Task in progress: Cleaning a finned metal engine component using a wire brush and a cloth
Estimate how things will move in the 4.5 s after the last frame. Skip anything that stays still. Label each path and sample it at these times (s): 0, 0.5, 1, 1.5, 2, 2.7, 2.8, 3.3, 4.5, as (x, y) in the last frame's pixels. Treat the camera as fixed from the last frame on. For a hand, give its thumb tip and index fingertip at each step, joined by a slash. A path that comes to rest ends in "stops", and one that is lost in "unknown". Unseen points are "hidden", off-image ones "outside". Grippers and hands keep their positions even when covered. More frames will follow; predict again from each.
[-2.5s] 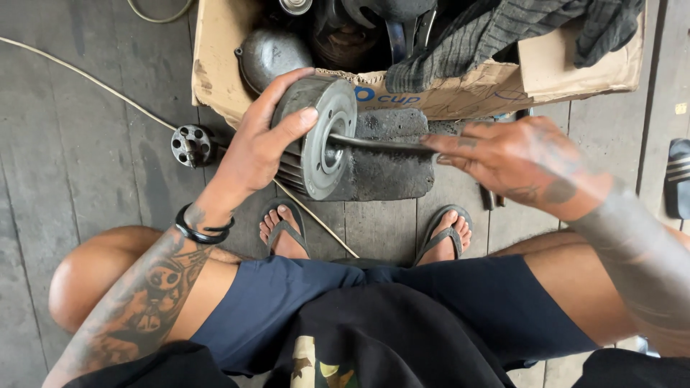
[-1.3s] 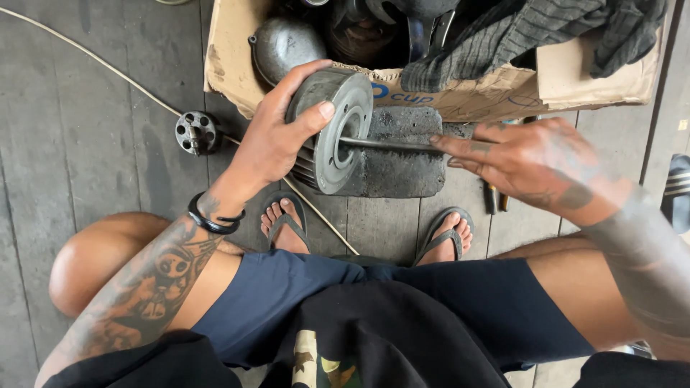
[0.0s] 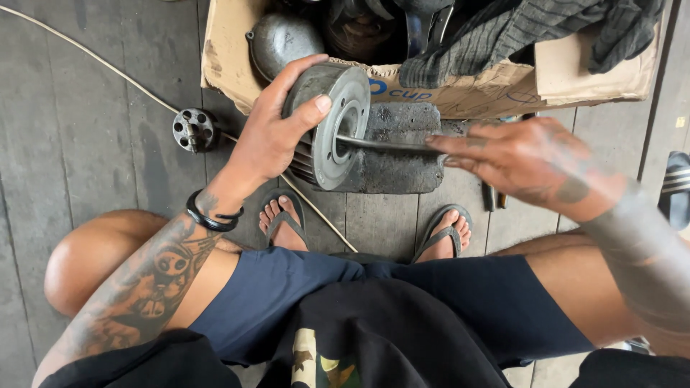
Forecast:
wire brush with red handle: (418, 148) (421, 149) (417, 150) (419, 144) (420, 142) (429, 141) (417, 142) (418, 142) (429, 137)
right hand: (470, 158)/(451, 143) (474, 165)/(438, 133) (471, 167)/(433, 136) (477, 162)/(438, 129) (477, 164)/(437, 130) (473, 158)/(444, 134) (475, 164)/(434, 131) (478, 163)/(436, 128) (483, 157)/(443, 131)

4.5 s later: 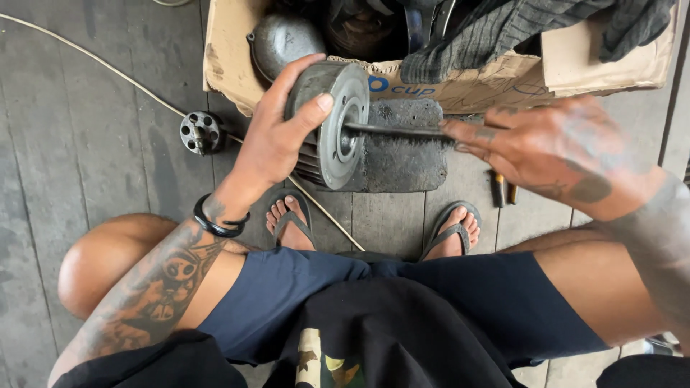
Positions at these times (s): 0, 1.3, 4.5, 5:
left hand: (325, 104)/(323, 61) (326, 107)/(322, 62) (298, 122)/(303, 77) (294, 129)/(289, 93)
right hand: (487, 153)/(446, 127) (473, 146)/(445, 120) unknown

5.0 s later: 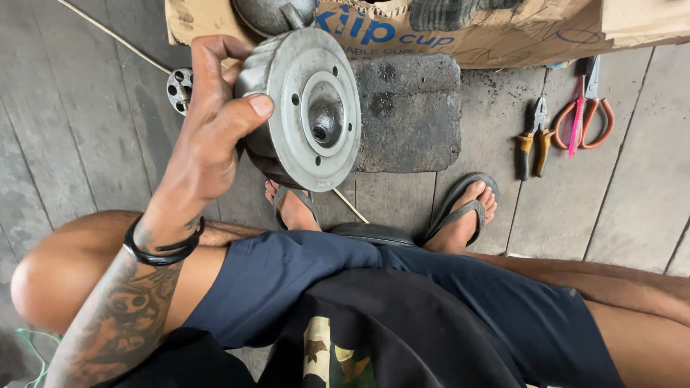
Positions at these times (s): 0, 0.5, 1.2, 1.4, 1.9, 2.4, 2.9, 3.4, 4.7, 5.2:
finned metal cylinder head: (302, 109) (298, 105) (286, 86) (300, 81) (318, 68) (311, 65) stops
wire brush with red handle: hidden outside (491, 136) (461, 134) (442, 114) (438, 116) (438, 99) (427, 101) (417, 120) (422, 123)
left hand: (257, 107)/(252, 52) (238, 99)/(237, 83) (281, 114)/(222, 19) (307, 129)/(275, 13) (337, 108)/outside (310, 76)/outside (310, 77)/outside (312, 73)/outside (310, 81)/outside (310, 80)/outside

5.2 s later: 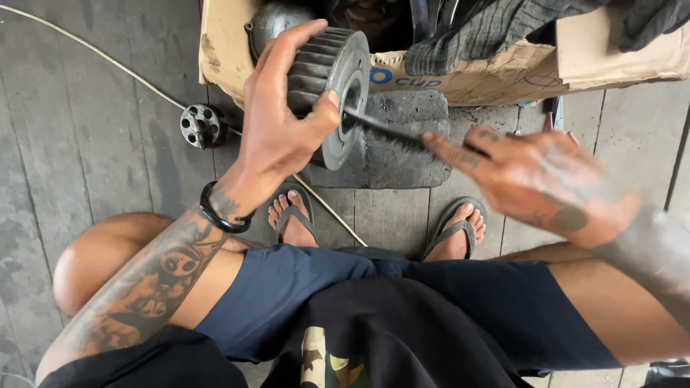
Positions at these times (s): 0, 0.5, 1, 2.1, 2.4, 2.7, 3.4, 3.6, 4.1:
wire brush with red handle: (417, 141) (423, 125) (416, 129) (421, 129) (417, 140) (427, 127) (425, 122) (427, 126) (421, 125)
left hand: (329, 104)/(322, 27) (334, 106)/(327, 30) (336, 107)/(327, 29) (342, 111)/(334, 32) (338, 105)/(332, 28) (340, 110)/(331, 33) stops
right hand: (485, 154)/(432, 126) (492, 144)/(439, 107) (476, 142)/(430, 117) (479, 143)/(430, 108) (482, 152)/(430, 128) (483, 137)/(440, 105) (492, 139)/(444, 101) (491, 143)/(441, 104) (486, 141)/(435, 106)

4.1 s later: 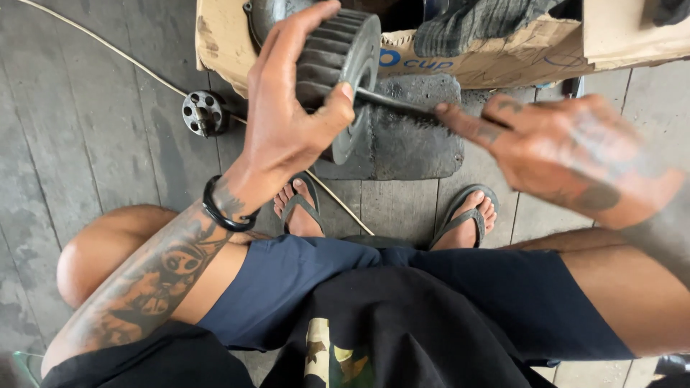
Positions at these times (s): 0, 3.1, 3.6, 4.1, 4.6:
finned metal cylinder head: (339, 83) (343, 99) (342, 95) (346, 95) (348, 96)
wire brush with red handle: (430, 112) (607, 94) (455, 108) (444, 114) (442, 116)
left hand: (346, 97)/(334, 9) (342, 79)/(334, 12) (355, 75)/(340, 16) (360, 78)/(345, 16) (358, 81)/(350, 18)
right hand: (500, 130)/(446, 91) (619, 125)/(593, 99) (524, 123)/(471, 88) (499, 125)/(451, 90) (494, 119)/(447, 91)

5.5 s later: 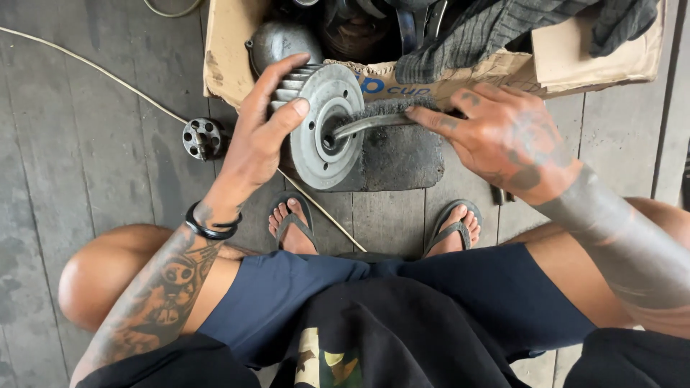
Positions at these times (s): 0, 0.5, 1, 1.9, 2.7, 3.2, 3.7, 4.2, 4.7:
wire brush with red handle: (406, 115) (411, 120) (413, 134) (411, 138) (412, 134) (410, 137) (408, 140) (407, 152) (402, 159)
left hand: (303, 110)/(308, 60) (316, 104)/(307, 55) (331, 121)/(321, 60) (341, 115)/(325, 58) (339, 110)/(325, 56) (344, 116)/(329, 58) (342, 116)/(329, 58) (338, 117)/(328, 61) (331, 124)/(331, 64)
right hand: (456, 116)/(410, 103) (456, 129)/(422, 107) (449, 138)/(417, 117) (455, 141)/(421, 117) (456, 147)/(423, 117) (450, 149)/(421, 121) (451, 150)/(419, 124) (446, 158)/(417, 127) (455, 167)/(412, 137)

